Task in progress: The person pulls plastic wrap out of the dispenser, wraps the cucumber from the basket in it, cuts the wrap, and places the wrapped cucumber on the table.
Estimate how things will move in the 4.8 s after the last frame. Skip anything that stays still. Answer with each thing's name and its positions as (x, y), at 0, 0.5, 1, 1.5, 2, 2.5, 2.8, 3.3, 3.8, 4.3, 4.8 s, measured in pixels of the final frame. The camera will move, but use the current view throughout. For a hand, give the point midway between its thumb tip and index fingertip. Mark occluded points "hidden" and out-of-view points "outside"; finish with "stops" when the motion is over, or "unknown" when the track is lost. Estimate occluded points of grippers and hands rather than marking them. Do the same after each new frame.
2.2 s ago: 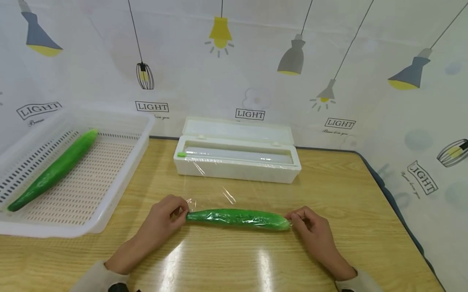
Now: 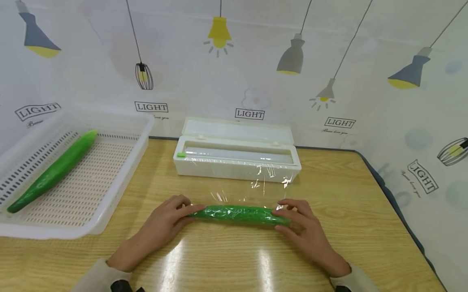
green cucumber: (239, 214) (240, 211) (239, 208) (237, 205) (237, 203) (237, 201) (237, 199) (237, 195) stops
clear plastic wrap sheet: (237, 189) (238, 186) (237, 183) (237, 180) (236, 179) (236, 178) (237, 176) stops
left hand: (202, 210) (204, 203) (203, 198) (200, 196) (200, 192) (200, 191) (197, 187) stops
right hand: (274, 217) (274, 212) (276, 206) (277, 203) (276, 202) (276, 200) (277, 199) (279, 193) stops

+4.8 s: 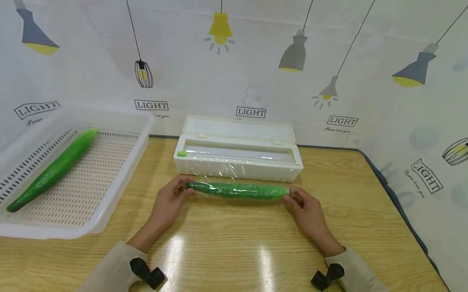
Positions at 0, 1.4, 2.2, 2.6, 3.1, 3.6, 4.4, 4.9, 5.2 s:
right hand: (283, 190) (284, 188) (285, 184) (285, 181) (284, 182) (283, 184) (281, 187) stops

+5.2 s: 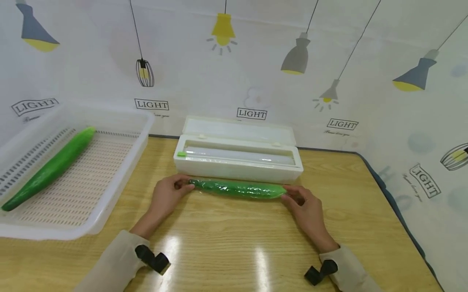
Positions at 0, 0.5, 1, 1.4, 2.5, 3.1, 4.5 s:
clear plastic wrap sheet: (238, 173) (239, 173) (248, 175) stops
left hand: (195, 181) (188, 173) (191, 151) stops
right hand: (281, 189) (281, 189) (274, 177) (232, 166) (190, 154) (184, 153) (191, 153)

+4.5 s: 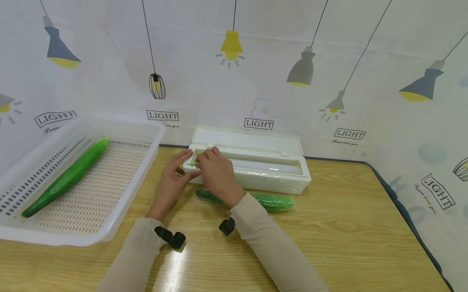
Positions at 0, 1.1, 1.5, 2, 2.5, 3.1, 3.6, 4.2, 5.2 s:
small green slide cutter: (194, 163) (201, 164) (200, 164) (202, 164) (203, 165) (208, 165) (211, 166) (220, 166) (232, 168)
right hand: (199, 162) (205, 162) (203, 162) (205, 162) (206, 162) (211, 162) (214, 163) (222, 163) (234, 165)

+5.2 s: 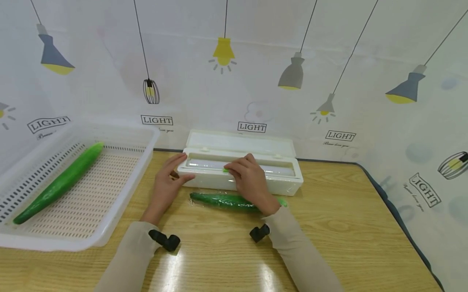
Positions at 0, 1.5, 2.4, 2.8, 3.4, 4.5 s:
small green slide cutter: (226, 170) (240, 171) (254, 173) (260, 173) (267, 173) (273, 174)
right hand: (228, 167) (241, 169) (255, 170) (260, 171) (267, 172) (273, 172)

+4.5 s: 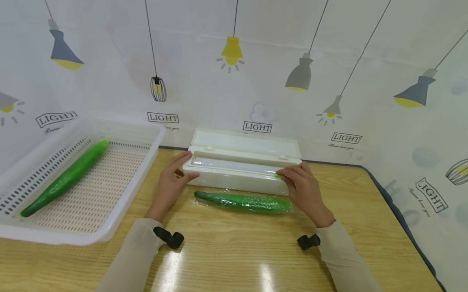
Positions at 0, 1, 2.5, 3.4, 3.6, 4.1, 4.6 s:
small green slide cutter: (278, 174) (294, 177) (296, 177) (299, 178) (303, 178) hidden hidden
right hand: (278, 173) (293, 175) (296, 175) (300, 175) (302, 175) (294, 180) (293, 180)

